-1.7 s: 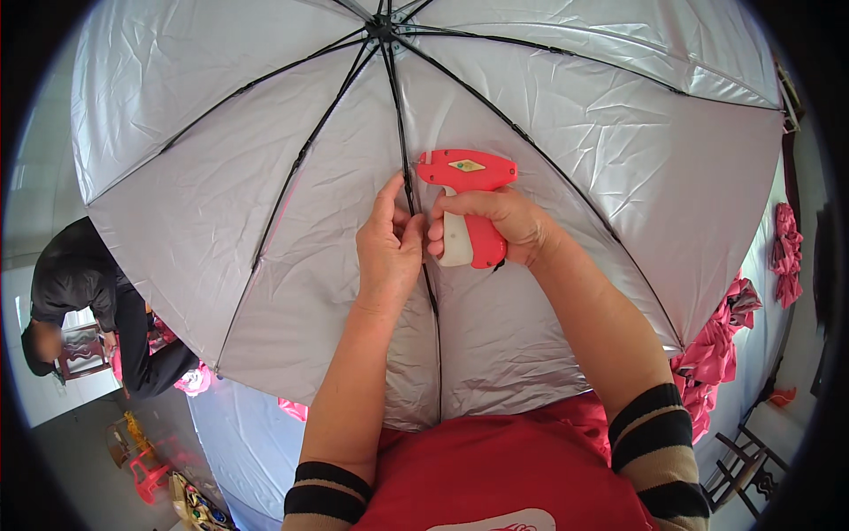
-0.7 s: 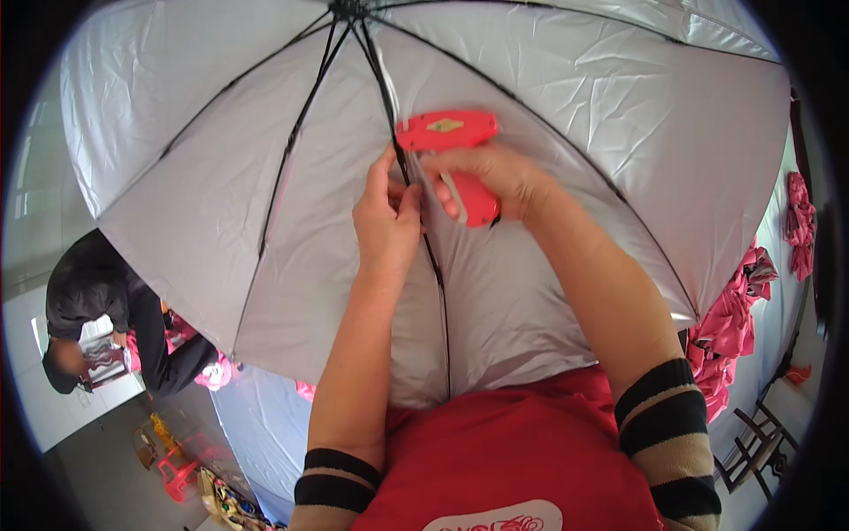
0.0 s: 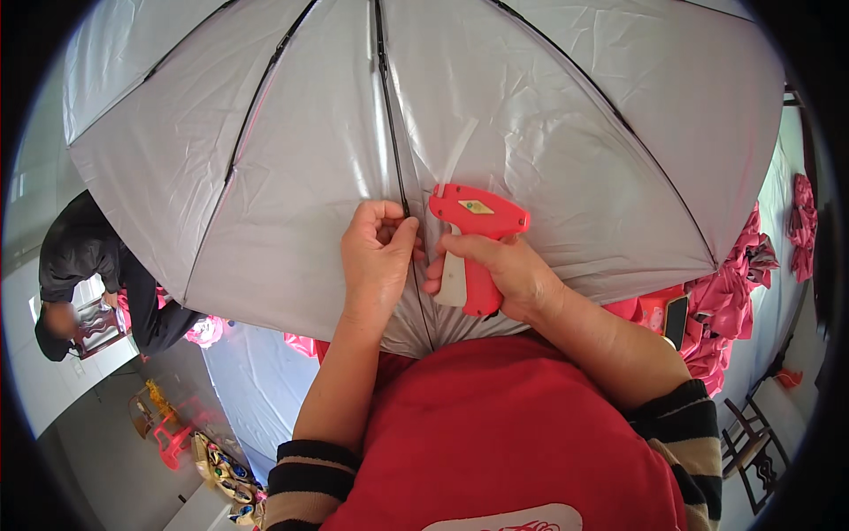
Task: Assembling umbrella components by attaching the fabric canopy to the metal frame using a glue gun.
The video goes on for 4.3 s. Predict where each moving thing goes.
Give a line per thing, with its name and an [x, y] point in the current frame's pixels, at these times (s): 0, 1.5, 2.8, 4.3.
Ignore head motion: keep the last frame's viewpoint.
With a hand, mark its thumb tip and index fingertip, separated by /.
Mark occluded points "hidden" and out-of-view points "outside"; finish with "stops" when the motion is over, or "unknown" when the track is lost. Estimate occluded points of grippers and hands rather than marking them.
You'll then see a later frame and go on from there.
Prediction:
red and white tagging gun: [475, 236] [468, 236] [455, 58] [502, 187]
open silver umbrella with black ribs: [405, 126] [417, 113] [395, 57] [403, 110]
left hand: [411, 218]/[404, 216] [403, 221]/[403, 213] [401, 92]/[387, 62] [420, 198]/[404, 188]
right hand: [449, 239]/[443, 239] [435, 242]/[428, 246] [424, 60]/[424, 73] [479, 189]/[466, 205]

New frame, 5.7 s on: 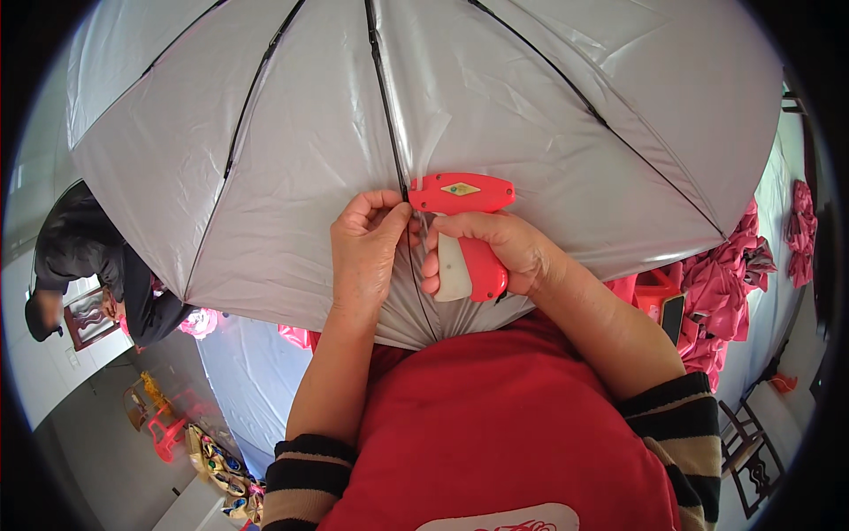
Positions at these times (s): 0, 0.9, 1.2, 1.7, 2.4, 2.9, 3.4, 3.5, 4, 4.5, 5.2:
red and white tagging gun: [464, 222] [459, 118] [446, 35] [448, 45] [441, 41] [446, 35] [440, 33] [440, 37] [500, 151] [488, 209] [479, 212]
open silver umbrella with black ribs: [401, 122] [382, 52] [382, 44] [383, 46] [384, 46] [383, 47] [386, 45] [385, 48] [393, 81] [398, 96] [400, 107]
left hand: [404, 204]/[404, 200] [377, 88]/[352, 48] [387, 95]/[359, 47] [398, 97]/[369, 47] [400, 99]/[374, 45] [396, 97]/[368, 49] [399, 96]/[372, 46] [402, 97]/[373, 46] [421, 176]/[403, 166] [417, 189]/[412, 188] [410, 195]/[408, 189]
right hand: [441, 222]/[431, 236] [429, 118]/[427, 136] [413, 34]/[415, 43] [421, 50]/[422, 59] [413, 44]/[411, 60] [421, 37]/[421, 57] [410, 38]/[412, 57] [410, 42]/[411, 60] [476, 148]/[464, 163] [464, 208]/[457, 218] [457, 220]/[449, 231]

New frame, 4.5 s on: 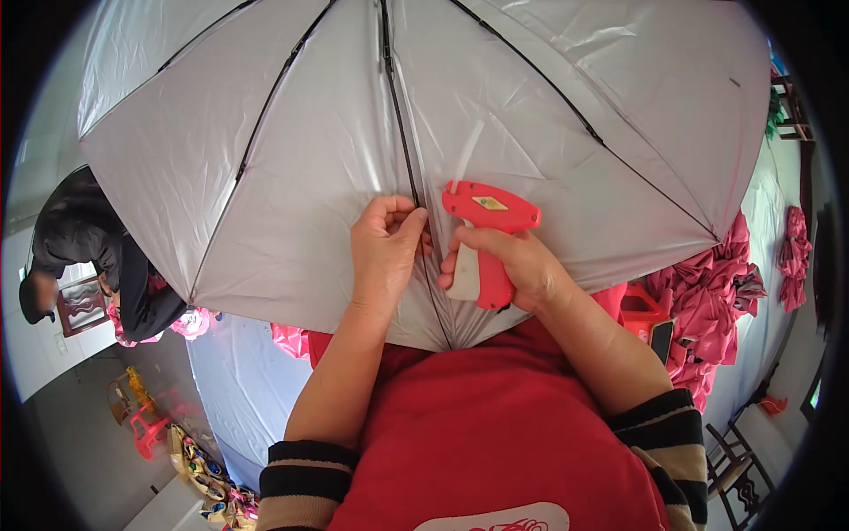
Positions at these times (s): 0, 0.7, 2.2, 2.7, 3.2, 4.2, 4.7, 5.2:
red and white tagging gun: [487, 232] [478, 235] [472, 94] [459, 69] [461, 65] [519, 122] [488, 226] [474, 226]
open silver umbrella with black ribs: [409, 119] [410, 130] [395, 72] [401, 64] [401, 65] [410, 101] [406, 106] [406, 120]
left hand: [420, 210]/[416, 209] [414, 215]/[412, 209] [378, 101]/[367, 66] [407, 105]/[389, 63] [410, 104]/[390, 62] [424, 168]/[408, 151] [421, 203]/[417, 206] [416, 205]/[416, 206]
right hand: [464, 230]/[456, 240] [457, 241]/[449, 251] [440, 97]/[436, 114] [431, 68]/[431, 81] [439, 65]/[434, 82] [500, 111]/[487, 131] [462, 227]/[456, 232] [452, 228]/[446, 240]

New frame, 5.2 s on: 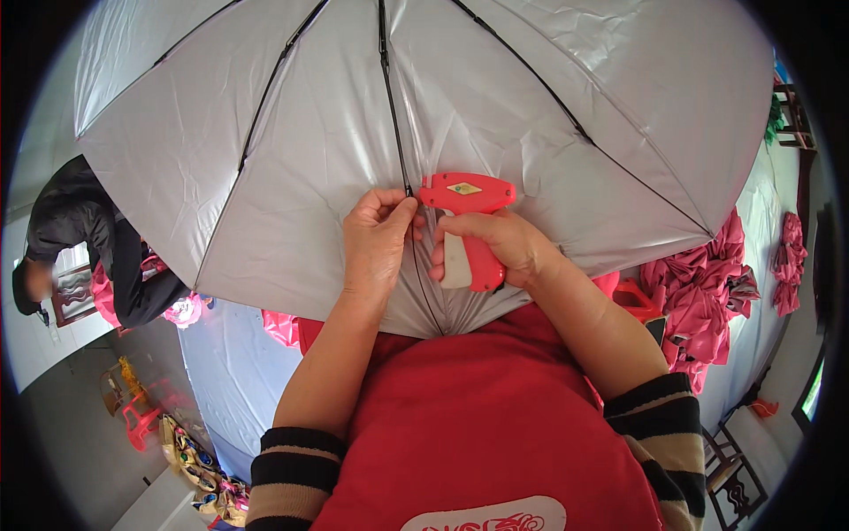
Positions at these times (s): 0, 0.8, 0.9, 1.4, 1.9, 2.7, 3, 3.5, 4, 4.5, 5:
red and white tagging gun: [468, 219] [464, 222] [461, 226] [508, 195] [505, 167] [485, 68] [482, 77] [483, 74] [483, 69] [481, 62] [488, 61]
open silver umbrella with black ribs: [403, 113] [410, 99] [406, 100] [415, 83] [430, 72] [424, 66] stops
left hand: [411, 197]/[411, 199] [414, 201]/[417, 197] [408, 202]/[409, 199] [407, 161]/[387, 148] [434, 135]/[420, 145] [428, 94]/[415, 64] [427, 94]/[414, 63] [428, 94]/[415, 62] [427, 93]/[415, 59] [432, 92]/[422, 62] [424, 91]/[414, 64]
right hand: [446, 221]/[440, 232] [435, 224]/[433, 230] [430, 222]/[425, 226] [489, 191]/[475, 206] [490, 154]/[472, 162] [459, 68]/[452, 76] [456, 76]/[450, 82] [459, 74]/[452, 85] [462, 71]/[453, 85] [459, 66]/[453, 85] [465, 67]/[462, 84]

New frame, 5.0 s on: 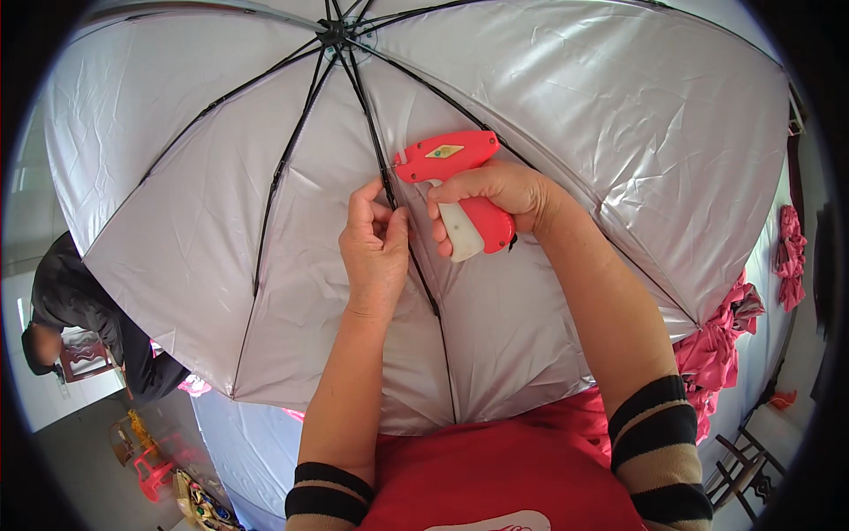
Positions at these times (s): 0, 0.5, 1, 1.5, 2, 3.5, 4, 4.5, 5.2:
red and white tagging gun: [459, 182] [456, 190] [490, 355] [478, 343] [473, 348] [454, 194] [459, 205] [456, 199] [493, 206]
open silver umbrella with black ribs: [393, 183] [396, 189] [407, 221] [407, 236] [406, 240] [399, 177] [400, 180] [400, 179] [408, 201]
left hand: [401, 212]/[386, 184] [407, 215]/[392, 189] [422, 299]/[409, 293] [423, 321]/[420, 317] [418, 324]/[415, 320] [404, 222]/[388, 178] [403, 224]/[389, 180] [404, 222]/[390, 180] [419, 272]/[406, 252]
right hand: [436, 197]/[436, 213] [429, 204]/[431, 217] [469, 357]/[464, 360] [454, 347]/[448, 353] [456, 353]/[449, 361] [426, 197]/[424, 202] [431, 208]/[430, 211] [434, 202]/[429, 214] [467, 213]/[458, 231]

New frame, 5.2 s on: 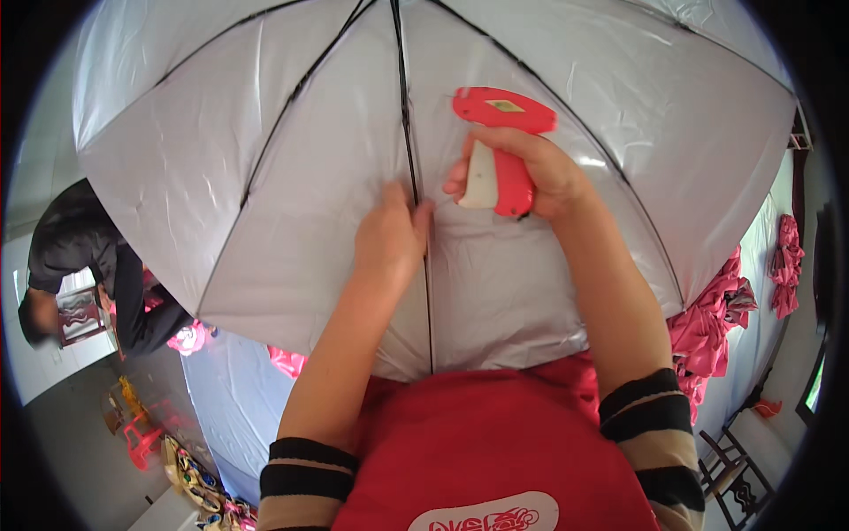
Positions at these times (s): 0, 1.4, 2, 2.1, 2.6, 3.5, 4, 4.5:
red and white tagging gun: [501, 139] [466, 287] [464, 287] [464, 290] [501, 259] [466, 138] [467, 142] [473, 136]
open silver umbrella with black ribs: [414, 139] [415, 177] [425, 171] [429, 168] [437, 134] [414, 124] stops
left hand: [417, 210]/[406, 189] [404, 259]/[405, 257] [409, 264]/[412, 262] [408, 267]/[408, 261] [382, 164]/[355, 123] [412, 161]/[404, 123] stops
right hand: [475, 143]/[464, 161] [445, 287]/[439, 301] [435, 287]/[432, 295] [435, 290]/[432, 299] [478, 241]/[468, 254] [442, 133]/[437, 140] [444, 143]/[441, 151] [450, 138]/[445, 149]

